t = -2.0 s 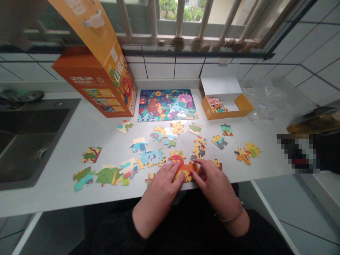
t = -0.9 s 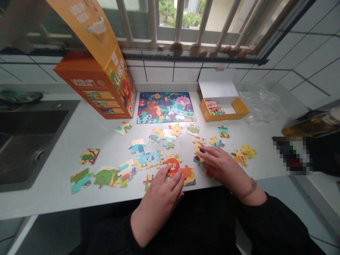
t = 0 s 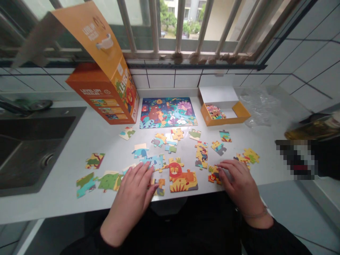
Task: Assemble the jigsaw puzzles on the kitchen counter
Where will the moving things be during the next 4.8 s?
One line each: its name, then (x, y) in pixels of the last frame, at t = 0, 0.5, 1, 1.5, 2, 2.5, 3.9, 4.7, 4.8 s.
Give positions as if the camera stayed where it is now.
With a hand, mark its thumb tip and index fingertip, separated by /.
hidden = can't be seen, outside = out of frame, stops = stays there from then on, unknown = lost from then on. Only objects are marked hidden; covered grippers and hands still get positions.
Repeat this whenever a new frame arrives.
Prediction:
yellow puzzle piece with grass tuft: (178, 134) (178, 134) (178, 134) (178, 134) (176, 134) (175, 134) (164, 168) (162, 165) (162, 165)
left hand: (155, 185)/(156, 170) (137, 186)/(137, 188) (137, 192)/(137, 202) (139, 191)/(136, 203) (179, 200)/(181, 189) (178, 195)/(182, 185) (162, 179)/(155, 170) (158, 171)/(155, 167) (158, 170)/(156, 167)
right hand: (220, 170)/(218, 167) (218, 168)/(218, 169) (217, 168)/(217, 172) (212, 165)/(212, 168) (180, 139)/(178, 132) (180, 135)/(178, 132) (169, 169)/(176, 169) (177, 179)/(169, 174) (177, 180)/(169, 173)

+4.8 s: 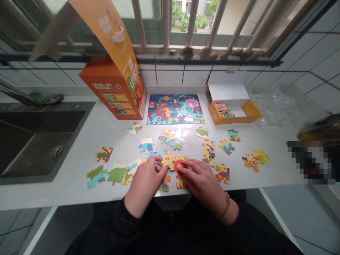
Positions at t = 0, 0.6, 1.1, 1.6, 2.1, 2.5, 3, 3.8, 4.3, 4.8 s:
red and orange lion puzzle section: (182, 177) (182, 177) (182, 177) (182, 177) (190, 171) (186, 163) stops
yellow puzzle piece with grass tuft: (169, 161) (169, 163) (168, 162) (169, 159) (170, 155) (168, 152) stops
light blue elephant body puzzle section: (155, 155) (157, 156) (153, 150) (146, 149) stops
green and light blue puzzle piece: (177, 143) (177, 143) (177, 143) (178, 143) (187, 139) (191, 136) (193, 139) stops
cream puzzle piece with green foliage: (135, 128) (135, 128) (135, 128) (135, 128) (135, 128) (135, 128) (135, 128) (120, 125) (116, 127) (116, 127)
cream and blue elephant puzzle piece: (147, 145) (147, 145) (143, 140) (139, 138) stops
left hand: (166, 166)/(163, 162) (157, 161)/(156, 158) (153, 160)/(157, 154) (177, 181)/(179, 168) (184, 183)/(181, 163) (165, 166)/(164, 151) (134, 150)/(141, 143) (117, 141)/(123, 134) (127, 189)/(134, 176) (135, 169)/(134, 156)
right hand: (185, 176)/(177, 170) (184, 178)/(174, 168) (183, 177)/(174, 168) (187, 157)/(179, 150) (192, 147)/(186, 145) (187, 153)/(182, 147) (151, 172)/(145, 161) (178, 182)/(171, 176) (223, 177)/(220, 170) (222, 173)/(220, 170)

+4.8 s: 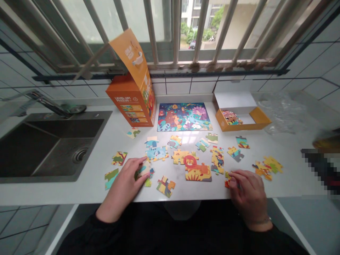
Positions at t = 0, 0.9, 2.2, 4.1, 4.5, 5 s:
cream, teal and red puzzle piece: (144, 169) (146, 160) (150, 165) (203, 190) (202, 189) (200, 171)
cream puzzle piece with green foliage: (133, 132) (133, 132) (133, 132) hidden (131, 136) (174, 163)
left hand: (148, 172)/(147, 160) (144, 154)/(146, 151) (150, 158)/(155, 156) unknown
right hand: (232, 180)/(230, 176) (231, 179)/(229, 176) (230, 179)/(229, 176) (207, 181)/(203, 188) (204, 182)/(202, 189) (203, 167)/(201, 172)

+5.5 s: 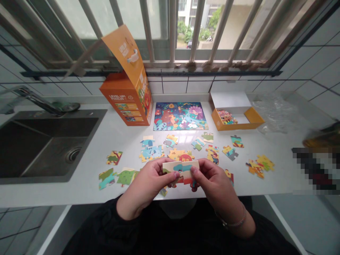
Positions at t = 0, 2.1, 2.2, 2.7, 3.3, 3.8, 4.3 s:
cream, teal and red puzzle piece: (190, 172) (132, 140) (133, 140) (133, 141) (134, 143) (134, 143) (135, 139)
cream puzzle piece with green foliage: (172, 171) (120, 140) (121, 140) (122, 140) (122, 142) (122, 143) (122, 139)
left hand: (183, 174)/(179, 168) (133, 140)/(126, 137) (133, 141)/(127, 137) (133, 144)/(128, 139) (132, 145)/(128, 140) (133, 145)/(129, 141) (135, 141)/(131, 138)
right hand: (190, 167)/(190, 173) (156, 143)/(155, 142) (152, 143)/(151, 141) (150, 142)/(149, 138) (151, 142)/(147, 136) (150, 146)/(148, 135) (148, 134)/(152, 136)

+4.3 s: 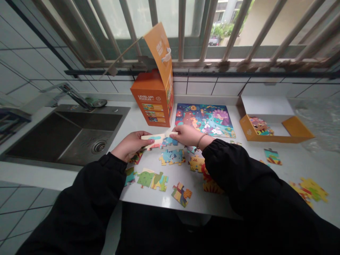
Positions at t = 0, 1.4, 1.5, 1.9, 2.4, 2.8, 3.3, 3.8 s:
cream, teal and red puzzle piece: (158, 140) (157, 142) (157, 142) (154, 145) (155, 147) hidden hidden hidden
cream and blue elephant puzzle piece: (170, 139) (165, 143) (165, 143) (163, 144) (163, 146) (167, 145) stops
left hand: (158, 142)/(153, 138) (156, 146)/(157, 144) (156, 147)/(158, 145) (153, 150)/(155, 148) (157, 154)/(158, 147) (158, 150)/(164, 146) stops
right hand: (171, 136)/(173, 138) (166, 140)/(169, 137) (166, 141)/(168, 137) (166, 142)/(166, 140) (168, 143)/(167, 142) (171, 168)/(169, 162) (169, 166)/(168, 162) (171, 167)/(170, 159)

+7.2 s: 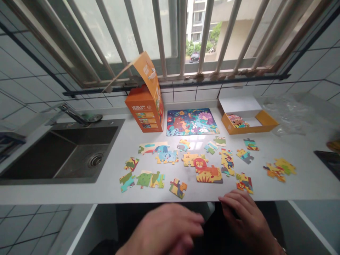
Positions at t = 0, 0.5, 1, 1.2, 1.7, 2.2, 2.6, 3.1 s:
orange, yellow and grey puzzle piece: (178, 188) (176, 187) (188, 189) (188, 190) (190, 188) (191, 186) (191, 186) hidden
green spotted puzzle piece: (144, 179) (150, 179) (155, 180) (154, 180) (152, 177) (150, 175) stops
puzzle piece with red tree branches: (131, 164) (131, 164) (131, 164) (131, 164) (131, 164) (132, 164) (163, 178) (191, 185)
left hand: outside/(201, 240) (150, 193)/(154, 185) (156, 193)/(160, 184) (163, 194)/(168, 180) (150, 182)/(161, 172) (136, 167)/(129, 163) (164, 176)/(158, 175) (161, 182)/(160, 178)
right hand: (225, 205)/(219, 201) (181, 206)/(175, 197) (196, 203)/(188, 197) (194, 204)/(187, 198) (197, 203)/(190, 195) (193, 206)/(185, 200) (194, 204)/(190, 188) (196, 189)/(199, 193)

